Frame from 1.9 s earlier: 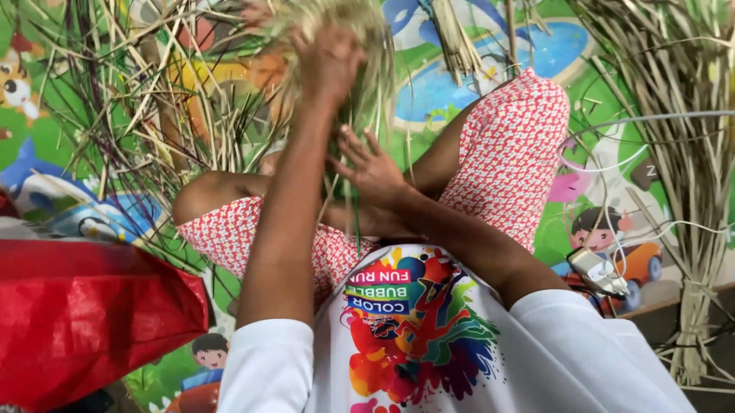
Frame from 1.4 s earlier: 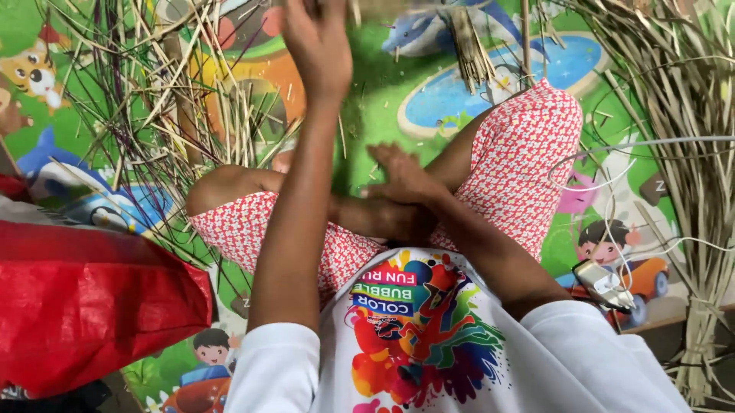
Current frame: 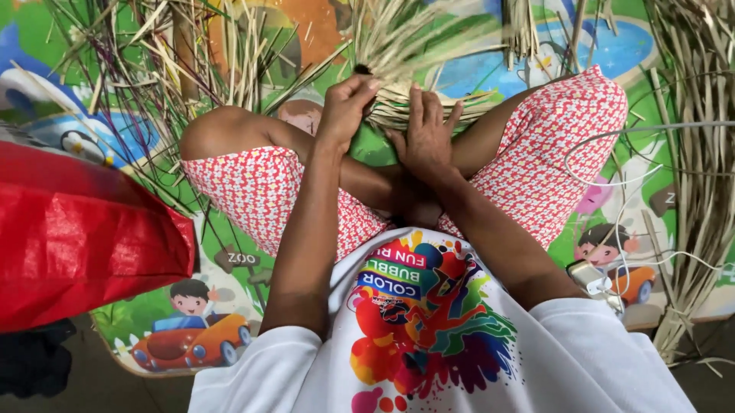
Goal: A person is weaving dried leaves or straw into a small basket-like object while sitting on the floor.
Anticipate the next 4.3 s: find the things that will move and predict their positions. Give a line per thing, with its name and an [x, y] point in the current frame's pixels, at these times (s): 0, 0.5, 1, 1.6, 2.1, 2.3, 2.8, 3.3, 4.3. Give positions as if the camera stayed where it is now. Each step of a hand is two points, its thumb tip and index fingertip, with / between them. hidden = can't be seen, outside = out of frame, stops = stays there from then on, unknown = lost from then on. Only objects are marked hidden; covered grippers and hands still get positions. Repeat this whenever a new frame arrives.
left hand: [373, 86]/[379, 84] [359, 82]/[370, 93] [380, 92]/[377, 96] [380, 108]/[374, 100] [381, 102]/[375, 100] [380, 97]/[375, 99] [379, 85]/[376, 90] [394, 83]/[381, 88] [392, 92]/[383, 108]
right hand: [387, 134]/[415, 86] [392, 136]/[413, 83] [396, 141]/[415, 108] [397, 99]/[403, 90] [397, 108]/[401, 101] [393, 112]/[398, 98] [416, 126]/[421, 107] [398, 145]/[416, 101] [433, 150]/[446, 119]

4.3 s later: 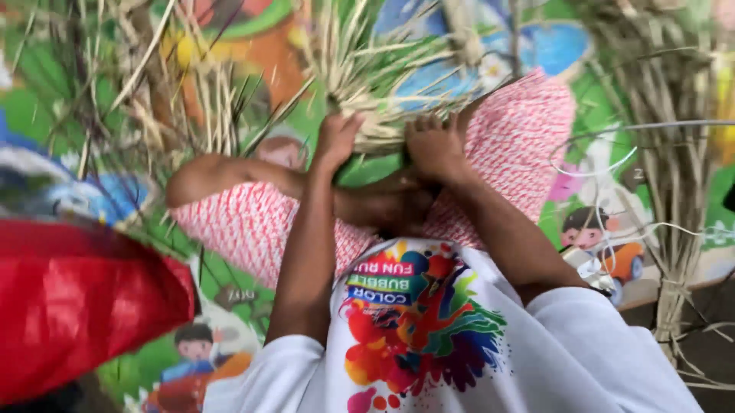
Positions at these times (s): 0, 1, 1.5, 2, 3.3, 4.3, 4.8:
partly woven straw basket: [367, 118] [359, 112] [355, 112] [360, 112] [344, 111] [347, 105] [346, 105]
left hand: [359, 118]/[355, 134] [366, 121]/[356, 136] [357, 117]/[351, 121] [356, 116]/[348, 122] [332, 111]/[338, 117] [330, 115]/[333, 106] [336, 117]/[337, 109]
right hand: [408, 165]/[414, 135] [361, 112]/[364, 103] [374, 127]/[381, 131] [371, 88]/[367, 76] [349, 127]/[342, 93] [355, 116]/[349, 104] [352, 112]/[366, 118]

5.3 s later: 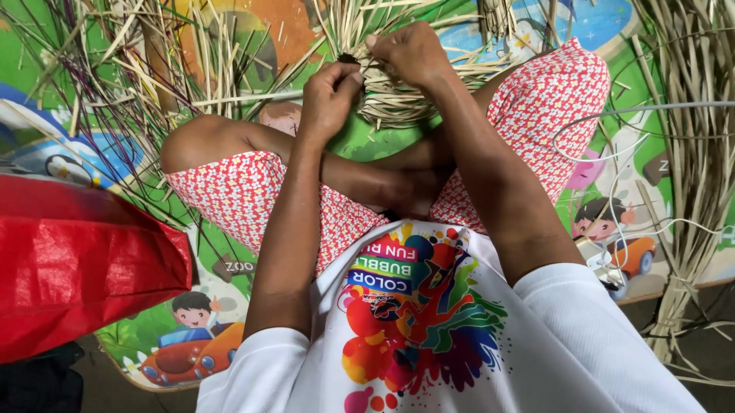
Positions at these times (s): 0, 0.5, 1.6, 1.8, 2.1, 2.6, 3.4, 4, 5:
partly woven straw basket: [377, 73] [379, 75] [358, 76] [360, 77] [363, 78] [371, 77] [372, 79] [376, 79] [380, 80]
left hand: [357, 78]/[361, 76] [357, 79]/[357, 92] [340, 84]/[328, 70] [348, 87]/[349, 87] [351, 89]/[354, 91] [359, 92]/[360, 83] [361, 87]/[363, 99] [367, 93]/[357, 105] [368, 88]/[364, 97]
right hand: [369, 41]/[376, 65] outside [371, 99]/[364, 61] [374, 102]/[365, 65] [369, 100]/[363, 95] [375, 88]/[382, 97] [380, 90]/[389, 96] [395, 56]/[400, 84] [361, 153]/[333, 144]

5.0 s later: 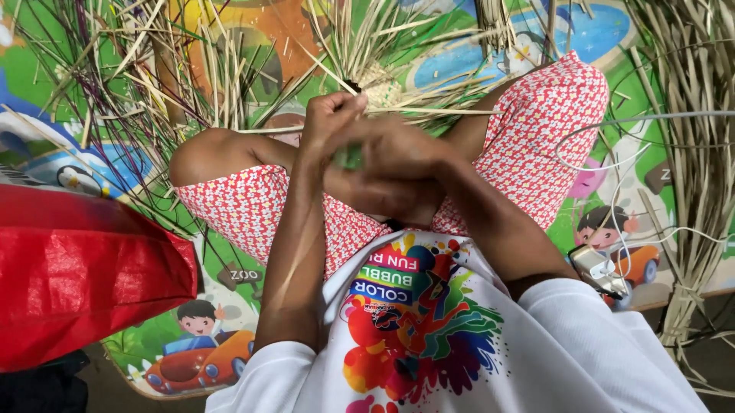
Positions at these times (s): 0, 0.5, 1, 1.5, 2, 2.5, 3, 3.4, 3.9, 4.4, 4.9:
left hand: [366, 100]/[362, 109] [348, 109]/[354, 115] [350, 108]/[355, 101] [354, 107]/[357, 108] [357, 106]/[356, 112] [353, 100]/[350, 109] [362, 100]/[359, 106] [358, 108]/[359, 107] [361, 105]/[355, 114] [364, 108]/[359, 115] [356, 107]/[357, 107]
right hand: [359, 166]/[332, 157] [355, 98]/[350, 75] [376, 125]/[368, 125] [373, 108]/[388, 114] [343, 90]/[358, 109] [375, 94]/[385, 104] [372, 114]/[380, 119] [377, 115]/[381, 120] [376, 99]/[376, 82] [365, 81]/[371, 91] [348, 177]/[349, 166]

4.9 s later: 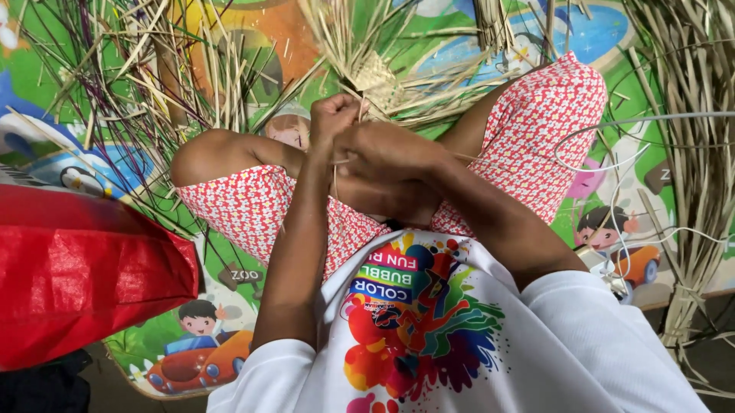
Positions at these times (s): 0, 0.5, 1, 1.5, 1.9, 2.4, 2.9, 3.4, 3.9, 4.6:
partly woven straw basket: [373, 86] [370, 84] [365, 89] [367, 77] [368, 86] [364, 84] [362, 82] [357, 88] stops
left hand: [358, 105]/[359, 105] [357, 95]/[360, 97] [348, 108]/[349, 105] [355, 100]/[360, 98] [364, 102]/[363, 98] [347, 100]/[356, 94] [347, 93]/[349, 92] [344, 94]/[343, 97] [351, 96]/[347, 110] [351, 92]/[354, 100]
right hand: [349, 173]/[350, 163] [364, 114]/[362, 94] [376, 110]/[380, 93] [369, 101]/[381, 99] [354, 83]/[356, 95] [361, 101]/[368, 105] [371, 90]/[370, 89] [357, 92]/[369, 106] [369, 72]/[374, 84] [358, 90]/[370, 82]

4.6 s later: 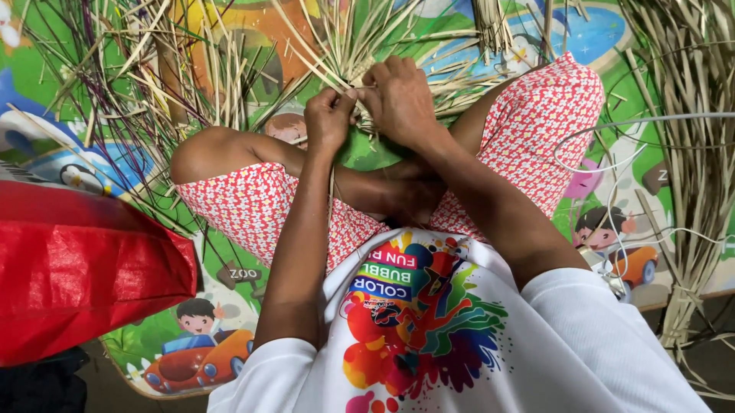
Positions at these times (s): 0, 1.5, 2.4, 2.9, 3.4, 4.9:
partly woven straw basket: [363, 89] [361, 79] [364, 76] [368, 69] [370, 67] [361, 81]
left hand: [353, 94]/[355, 102] [346, 104]/[349, 104] [345, 100]/[350, 91] [349, 90]/[349, 94] [352, 97]/[347, 92] [340, 107]/[339, 107]
right hand: [360, 91]/[372, 84] [363, 102]/[378, 105] [364, 97]/[378, 95] [365, 91]/[372, 83] [367, 91]/[374, 87] [360, 101]/[376, 102]

